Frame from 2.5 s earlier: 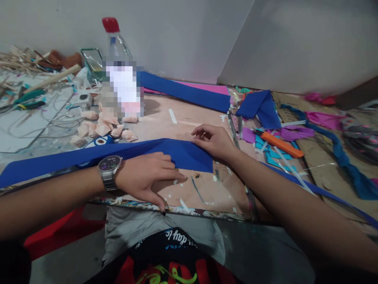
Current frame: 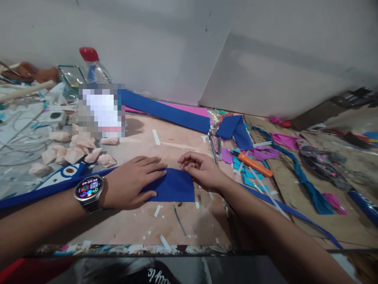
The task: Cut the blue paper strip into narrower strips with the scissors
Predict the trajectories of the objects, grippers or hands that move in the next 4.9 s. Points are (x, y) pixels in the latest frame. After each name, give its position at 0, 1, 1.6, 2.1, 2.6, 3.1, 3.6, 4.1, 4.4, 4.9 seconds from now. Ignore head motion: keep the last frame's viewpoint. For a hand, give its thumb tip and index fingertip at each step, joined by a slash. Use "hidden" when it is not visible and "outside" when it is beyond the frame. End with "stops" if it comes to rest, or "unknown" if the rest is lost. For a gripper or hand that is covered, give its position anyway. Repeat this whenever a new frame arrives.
left hand: (156, 193)/(168, 175) (165, 210)/(177, 183) (169, 211)/(178, 184) (169, 212)/(182, 186) (169, 212)/(182, 186) (169, 213)/(183, 186) (169, 213)/(182, 186) (168, 212)/(181, 184) (169, 211)/(176, 179) (169, 212)/(182, 181)
right hand: (184, 172)/(179, 164) (177, 177)/(175, 171) (186, 177)/(177, 169) (181, 173)/(177, 168) (186, 168)/(180, 164) (188, 168)/(183, 163) (187, 173)/(179, 169) stops

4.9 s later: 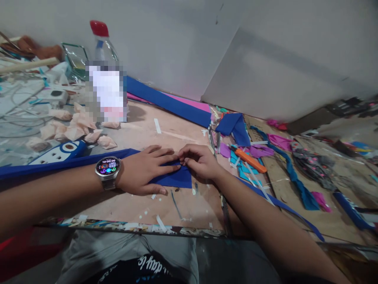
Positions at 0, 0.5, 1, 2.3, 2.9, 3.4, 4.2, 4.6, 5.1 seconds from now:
right hand: (185, 161)/(179, 158) (184, 159)/(179, 156) (186, 161)/(179, 158) (185, 159)/(178, 158) (190, 169)/(181, 164) (190, 169)/(180, 160) (183, 163)/(178, 160) (187, 166)/(179, 161) (187, 168)/(179, 162)

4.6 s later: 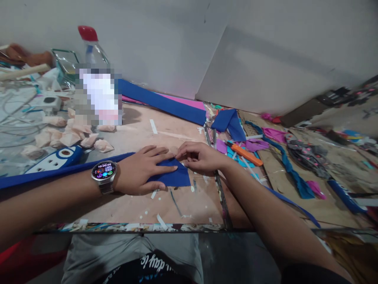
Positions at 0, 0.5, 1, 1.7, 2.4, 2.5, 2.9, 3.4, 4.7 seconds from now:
left hand: (166, 188)/(178, 169) (165, 188)/(178, 169) (166, 188)/(179, 168) (167, 200)/(176, 172) (169, 200)/(177, 170) (170, 201)/(177, 171) (169, 201)/(178, 172) (171, 199)/(179, 169) (170, 195)/(176, 172)
right hand: (184, 165)/(176, 160) (185, 166)/(176, 160) (183, 164)/(177, 167) (182, 166)/(176, 166) (183, 165)/(178, 168) (183, 166)/(178, 168) (183, 166)/(179, 169) (183, 167)/(180, 170) (179, 168)/(176, 165)

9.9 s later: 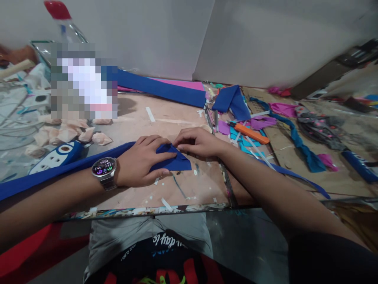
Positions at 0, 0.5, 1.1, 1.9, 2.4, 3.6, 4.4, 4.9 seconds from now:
right hand: (178, 148)/(174, 147) (180, 162)/(173, 149) (183, 157)/(177, 152) (183, 152)/(181, 150) (185, 150)/(181, 151) (180, 147)/(179, 147) stops

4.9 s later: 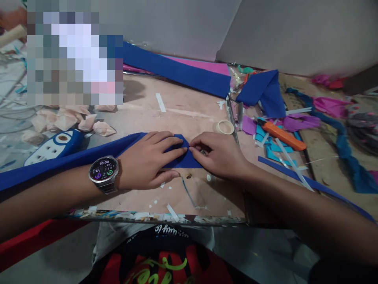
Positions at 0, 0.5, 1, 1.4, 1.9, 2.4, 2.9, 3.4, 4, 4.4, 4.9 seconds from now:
long blue paper strip: (109, 148) (110, 148) (113, 147) stops
left hand: (180, 175)/(188, 151) (180, 178)/(188, 155) (180, 177)/(188, 155) (180, 177)/(188, 155) (179, 176)/(186, 155) (179, 182)/(188, 158) stops
right hand: (193, 148)/(190, 148) (195, 145)/(192, 145) (195, 148)/(190, 147) (195, 149)/(189, 147) (193, 150)/(188, 148) (196, 145)/(190, 142) (197, 145)/(189, 138) (196, 145)/(188, 143) (194, 147)/(193, 146) stops

